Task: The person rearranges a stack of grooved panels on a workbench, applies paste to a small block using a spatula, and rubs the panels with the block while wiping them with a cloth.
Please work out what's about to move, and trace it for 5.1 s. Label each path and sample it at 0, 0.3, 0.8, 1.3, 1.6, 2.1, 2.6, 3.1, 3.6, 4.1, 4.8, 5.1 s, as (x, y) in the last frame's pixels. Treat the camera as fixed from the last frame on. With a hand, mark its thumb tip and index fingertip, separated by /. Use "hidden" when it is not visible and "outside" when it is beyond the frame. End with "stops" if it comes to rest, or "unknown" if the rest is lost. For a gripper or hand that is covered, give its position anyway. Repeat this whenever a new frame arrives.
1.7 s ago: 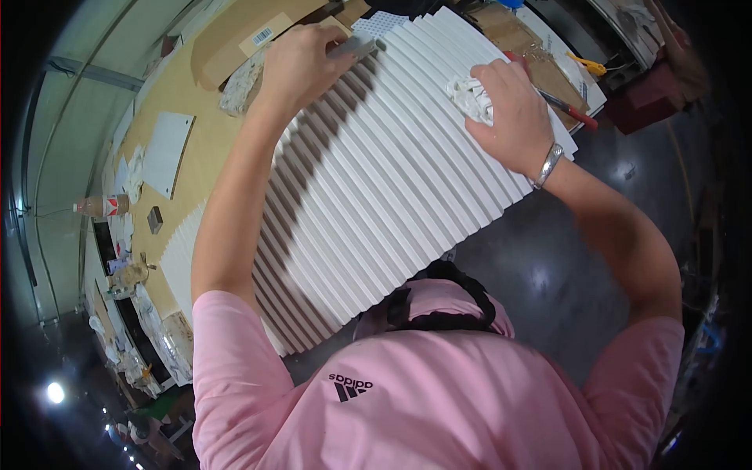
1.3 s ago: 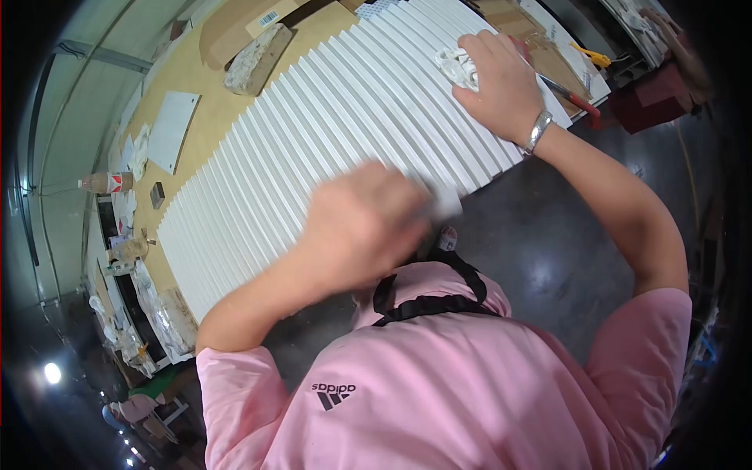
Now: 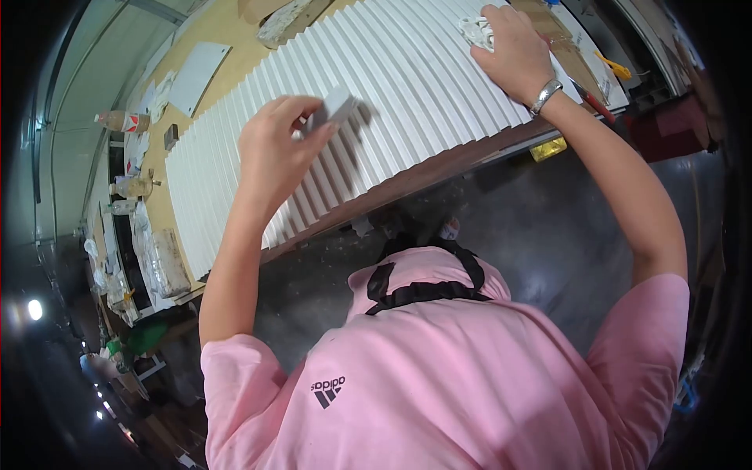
small gray block: (333, 108) (380, 166) (394, 149) (316, 213) (278, 176) (306, 173) (255, 95) (270, 180) (375, 21) outside outside outside
white cloth: (477, 33) (477, 33) (477, 33) (477, 33) (477, 34) (482, 32) (482, 33) (482, 34) (564, 48) (535, 56) stops
left hand: (326, 135)/(320, 114) (366, 179)/(367, 158) (382, 163)/(380, 136) (309, 237)/(299, 212) (277, 196)/(265, 177) (299, 189)/(294, 166) (251, 105)/(248, 88) (266, 199)/(257, 175) (368, 28)/(366, 13) outside outside outside
right hand: (480, 47)/(489, 26) (481, 42)/(488, 19) (480, 44)/(485, 17) (480, 42)/(486, 17) (481, 44)/(489, 25) (482, 41)/(487, 13) (482, 39)/(485, 13) (482, 42)/(486, 14) (557, 52)/(565, 37) (531, 63)/(537, 52) (532, 72)/(537, 52) (533, 72)/(536, 53)

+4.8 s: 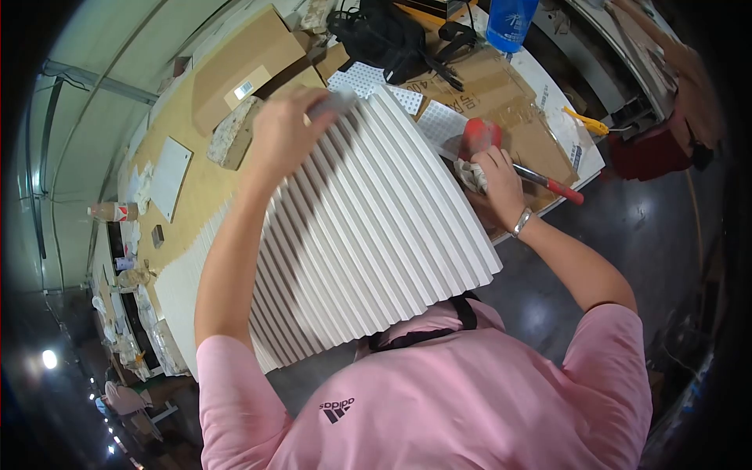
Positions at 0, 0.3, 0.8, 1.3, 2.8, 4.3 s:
small gray block: (333, 103) (354, 89) (353, 79) (482, 263) (393, 344) (450, 310)
white cloth: (472, 175) (471, 175) (471, 175) (470, 175) (494, 210) (506, 344)
left hand: (329, 115)/(326, 97) (350, 101)/(346, 82) (351, 88)/(346, 72) (468, 276)/(480, 255) (376, 352)/(381, 340) (422, 297)/(452, 300)
right hand: (469, 187)/(474, 164) (470, 188)/(473, 165) (469, 188)/(474, 165) (466, 187)/(474, 165) (493, 170)/(497, 144) (512, 327)/(521, 325)

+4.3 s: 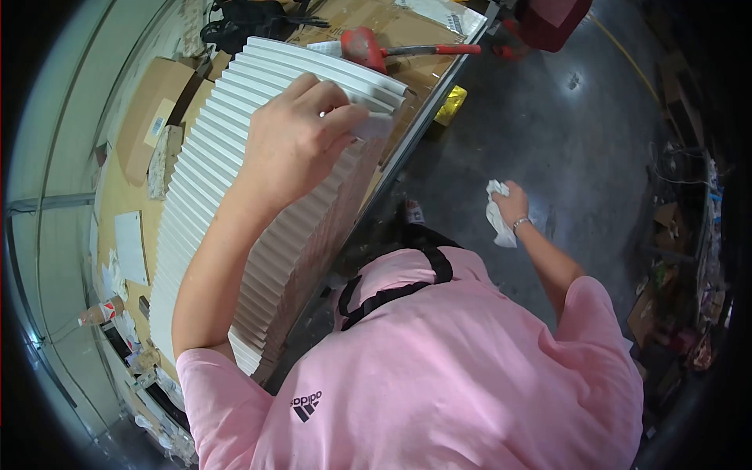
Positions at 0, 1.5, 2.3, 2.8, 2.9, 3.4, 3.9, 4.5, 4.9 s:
small gray block: (368, 126) (175, 332) (257, 326) (253, 333) (258, 332) (190, 354) (185, 359) (151, 304) (169, 197)
white cloth: (499, 214) (323, 233) (298, 288) (323, 266) (320, 263) (273, 341) (336, 360) (229, 246) (229, 232)
left hand: (336, 132)/(357, 108) (180, 344)/(164, 330) (249, 333)/(246, 327) (245, 341)/(240, 332) (243, 339)/(238, 330) (192, 361)/(180, 355) (188, 366)/(177, 357) (154, 317)/(149, 302) (161, 207)/(156, 194)
right hand: (493, 193)/(501, 189) (332, 240)/(310, 224) (301, 288)/(280, 270) (319, 266)/(306, 240) (314, 264)/(305, 236) (274, 338)/(256, 333) (333, 360)/(337, 346) (239, 264)/(219, 235) (236, 249)/(227, 225)

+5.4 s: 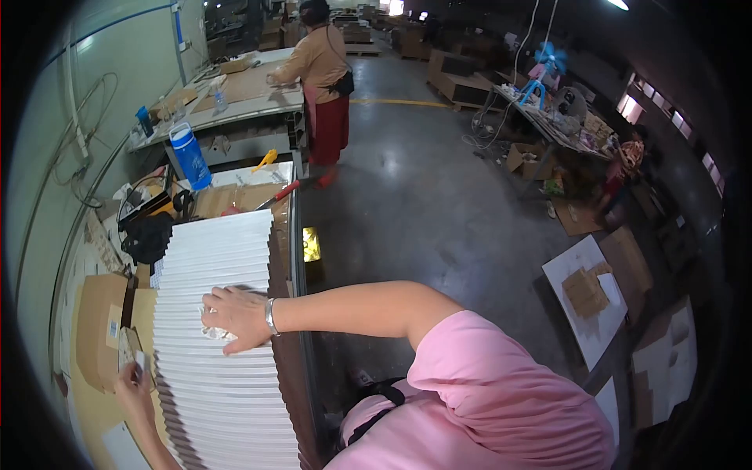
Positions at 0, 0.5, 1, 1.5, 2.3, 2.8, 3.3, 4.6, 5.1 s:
small gray block: (141, 364) (148, 406) (152, 429) (153, 409) (141, 388) (130, 437) (158, 465) hidden hidden
white cloth: (216, 330) (199, 322) (191, 331) (193, 331) (192, 331) (193, 329) (194, 330) outside outside
left hand: (143, 375)/(134, 365) (154, 421)/(146, 411) (157, 442)/(144, 431) (154, 420)/(142, 408) (147, 399)/(136, 389) (138, 449)/(127, 439) outside/(152, 466) unknown
right hand: (231, 349)/(214, 324) (212, 331)/(196, 318) (197, 334)/(188, 328) (200, 333)/(191, 325) (200, 334)/(190, 325) (200, 331)/(190, 324) (200, 332)/(191, 324) outside/(153, 469) (152, 469)/(143, 466)

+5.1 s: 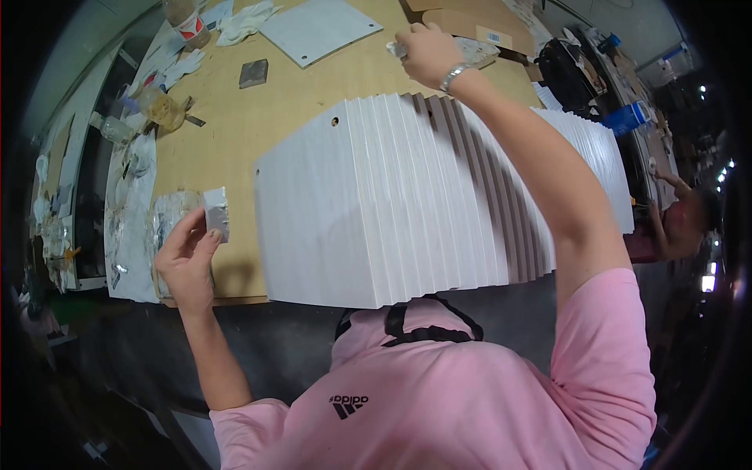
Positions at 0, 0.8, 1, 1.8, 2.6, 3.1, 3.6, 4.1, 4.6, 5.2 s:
small gray block: (216, 215) (379, 77) (380, 83) (368, 70) (204, 163) (260, 140) (317, 264) (281, 304) (128, 234) hidden
white cloth: (397, 48) (468, 225) (467, 224) (466, 223) (352, 134) (413, 224) (446, 354) (517, 280) (512, 257) (379, 221)
left hand: (214, 232)/(204, 206) (364, 82)/(374, 68) (363, 85)/(375, 72) (349, 76)/(360, 58) (202, 182)/(192, 159) (254, 163)/(246, 131) (312, 286)/(299, 256) (279, 325)/(265, 296) (132, 241)/(125, 238) (380, 238)/(405, 170)
right hand: (405, 59)/(401, 46) (471, 237)/(472, 214) (471, 236)/(472, 213) (471, 235)/(470, 211) (370, 144)/(363, 134) (423, 237)/(418, 227) (457, 363)/(451, 355) (521, 281)/(527, 260) (513, 263)/(518, 241) (363, 271)/(413, 220)

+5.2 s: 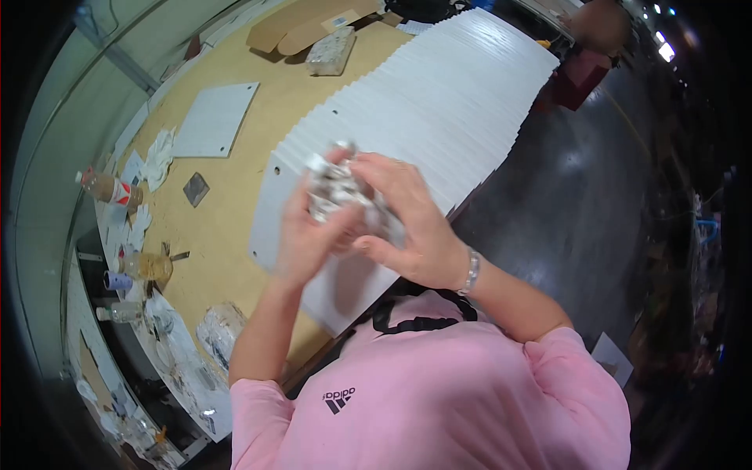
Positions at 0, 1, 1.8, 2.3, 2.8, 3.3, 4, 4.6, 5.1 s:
small gray block: hidden hidden hidden hidden hidden hidden hidden (368, 78) (442, 71)
white cloth: (344, 197) (360, 49) (513, 128) (460, 97) (488, 106) (467, 120) (458, 116) (490, 126) (491, 127)
left hand: (356, 209)/(338, 156) (350, 53)/(348, 57) (474, 127)/(503, 111) (428, 91)/(441, 68) (499, 144)/(487, 106) (166, 381)/(164, 376) (202, 381)/(196, 385) (353, 91)/(361, 65) (424, 69)/(444, 61)
right hand: (360, 236)/(357, 174) (452, 219)/(442, 206) (489, 178)/(486, 162) (490, 173)/(486, 157) (490, 155)/(491, 95) (469, 123)/(459, 96) (451, 125)/(457, 106) (492, 142)/(495, 130) (498, 153)/(500, 136)

